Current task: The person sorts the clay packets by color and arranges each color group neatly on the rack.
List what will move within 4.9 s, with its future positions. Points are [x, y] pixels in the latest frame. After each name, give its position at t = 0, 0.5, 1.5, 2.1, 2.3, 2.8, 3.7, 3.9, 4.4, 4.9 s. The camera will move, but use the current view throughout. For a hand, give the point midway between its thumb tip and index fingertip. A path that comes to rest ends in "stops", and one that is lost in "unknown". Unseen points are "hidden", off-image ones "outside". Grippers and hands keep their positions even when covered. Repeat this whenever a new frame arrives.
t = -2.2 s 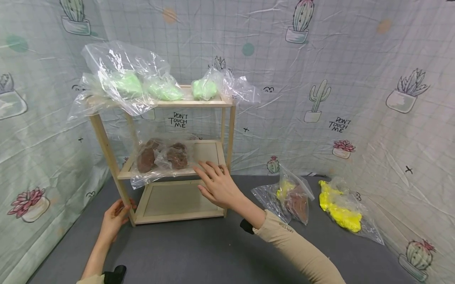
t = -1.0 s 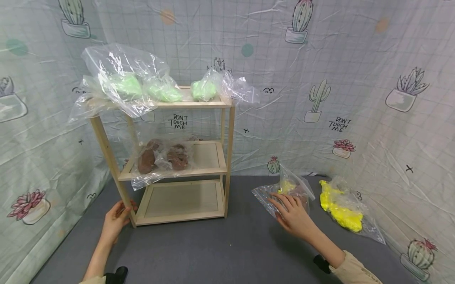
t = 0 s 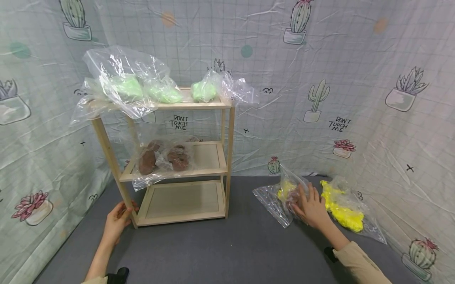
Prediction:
bag of brown clay: [296, 202] [294, 201] [293, 200] [293, 198] [293, 197] [294, 199] [281, 203] [275, 203] [262, 198] [241, 193]
right hand: [296, 197] [292, 200] [289, 204] [287, 204] [289, 205] [292, 207] [281, 213] [277, 213] [265, 209] [246, 203]

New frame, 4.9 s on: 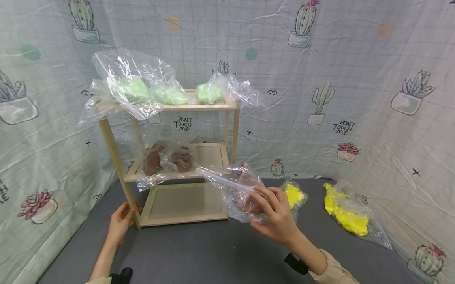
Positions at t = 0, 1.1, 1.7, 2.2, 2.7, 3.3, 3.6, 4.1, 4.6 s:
bag of brown clay: [247, 193] [209, 152] [204, 147] [205, 149] [204, 154] [204, 155] stops
right hand: [250, 205] [208, 163] [201, 151] [202, 151] [199, 158] [198, 163] [201, 171] [215, 180] [244, 193]

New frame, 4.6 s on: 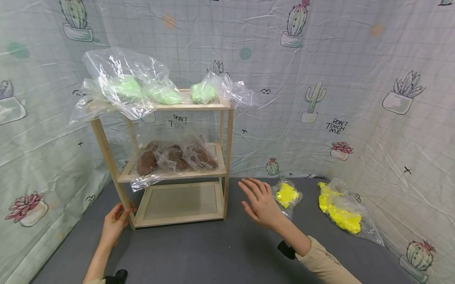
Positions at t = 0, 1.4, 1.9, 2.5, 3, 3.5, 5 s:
bag of squarish yellow clay: [286, 195] [286, 195] [284, 195] [283, 195] [283, 195] [283, 197] [280, 204]
right hand: [239, 193] [289, 190] [288, 190] [279, 195] [279, 196] [279, 200] [277, 207]

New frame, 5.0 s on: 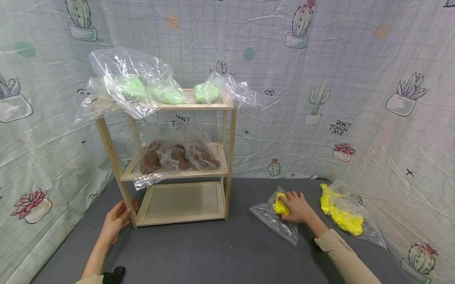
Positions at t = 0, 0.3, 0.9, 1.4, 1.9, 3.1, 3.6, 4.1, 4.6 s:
bag of squarish yellow clay: [282, 204] [281, 206] [277, 206] [268, 205] [255, 204] [210, 205] [198, 201] stops
right hand: [279, 207] [278, 209] [273, 209] [263, 209] [252, 208] [209, 209] [196, 203] [194, 206] [195, 208]

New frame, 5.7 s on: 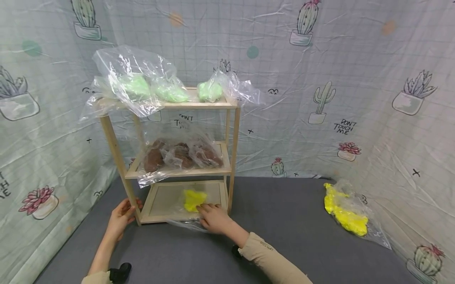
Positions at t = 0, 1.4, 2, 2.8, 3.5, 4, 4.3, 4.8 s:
bag of squarish yellow clay: [193, 200] [168, 199] stops
right hand: [196, 214] [171, 214] [193, 218] [275, 216] [328, 210] [346, 210] [349, 217] [349, 219]

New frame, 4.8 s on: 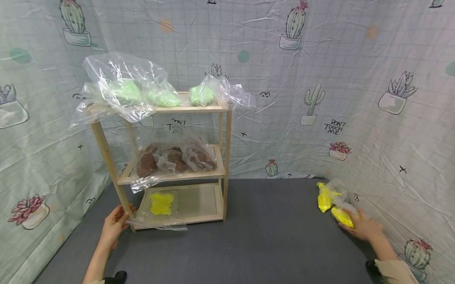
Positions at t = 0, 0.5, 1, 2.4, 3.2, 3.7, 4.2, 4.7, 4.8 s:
bag of oblong yellow clay: [344, 218] [341, 221] [334, 223] [296, 223] [261, 233] [238, 239] [212, 238] [192, 219] [190, 213]
left hand: [128, 208] [128, 208] [127, 208] [128, 208] [124, 203] [124, 195] stops
right hand: [341, 217] [339, 222] [330, 224] [294, 225] [258, 235] [235, 243] [209, 242] [187, 223] [185, 218]

